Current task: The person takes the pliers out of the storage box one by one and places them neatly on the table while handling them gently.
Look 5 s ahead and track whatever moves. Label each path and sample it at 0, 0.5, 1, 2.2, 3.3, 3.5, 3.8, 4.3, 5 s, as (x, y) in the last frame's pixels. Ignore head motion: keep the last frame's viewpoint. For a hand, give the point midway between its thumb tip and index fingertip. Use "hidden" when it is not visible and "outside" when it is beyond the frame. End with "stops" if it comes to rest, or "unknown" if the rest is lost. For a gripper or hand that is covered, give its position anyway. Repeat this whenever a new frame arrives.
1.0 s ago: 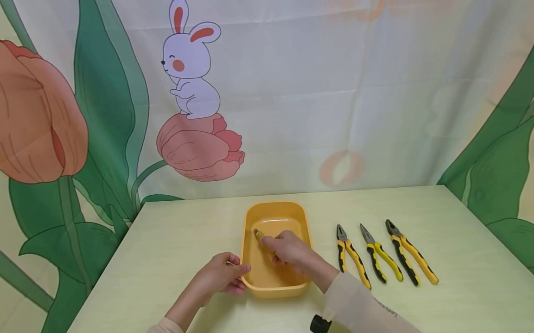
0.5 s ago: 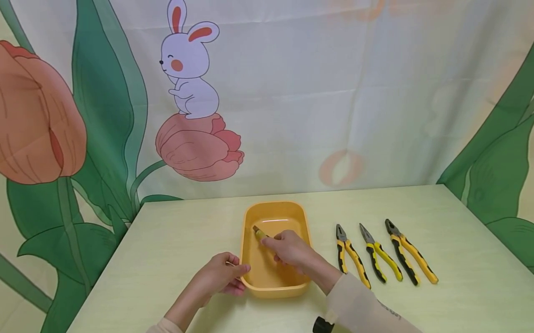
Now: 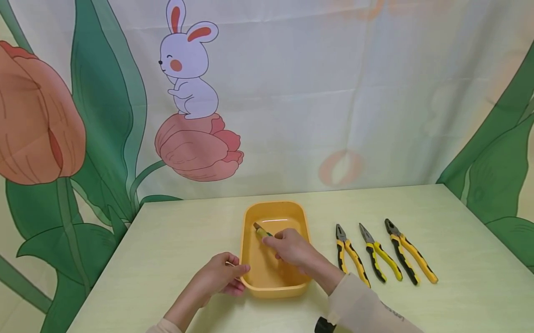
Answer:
pliers with yellow and green handles: (267, 236) (268, 234) (271, 232) (280, 225) (319, 221) (331, 221) (344, 221) (367, 221) (414, 224)
right hand: (260, 236) (261, 234) (265, 234) (273, 228) (315, 223) (321, 223) (331, 221) (351, 216) (391, 218)

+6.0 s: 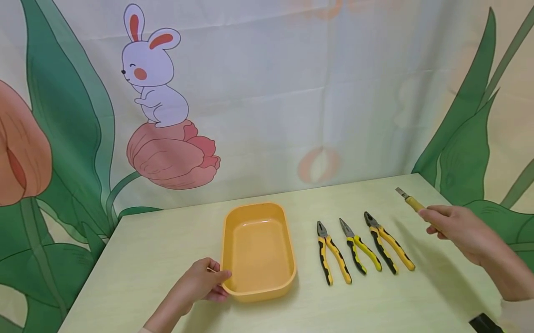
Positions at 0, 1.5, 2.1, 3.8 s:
pliers with yellow and green handles: (421, 209) (417, 222) (415, 224) (412, 225)
right hand: (398, 205) (398, 215) (398, 217) (390, 221)

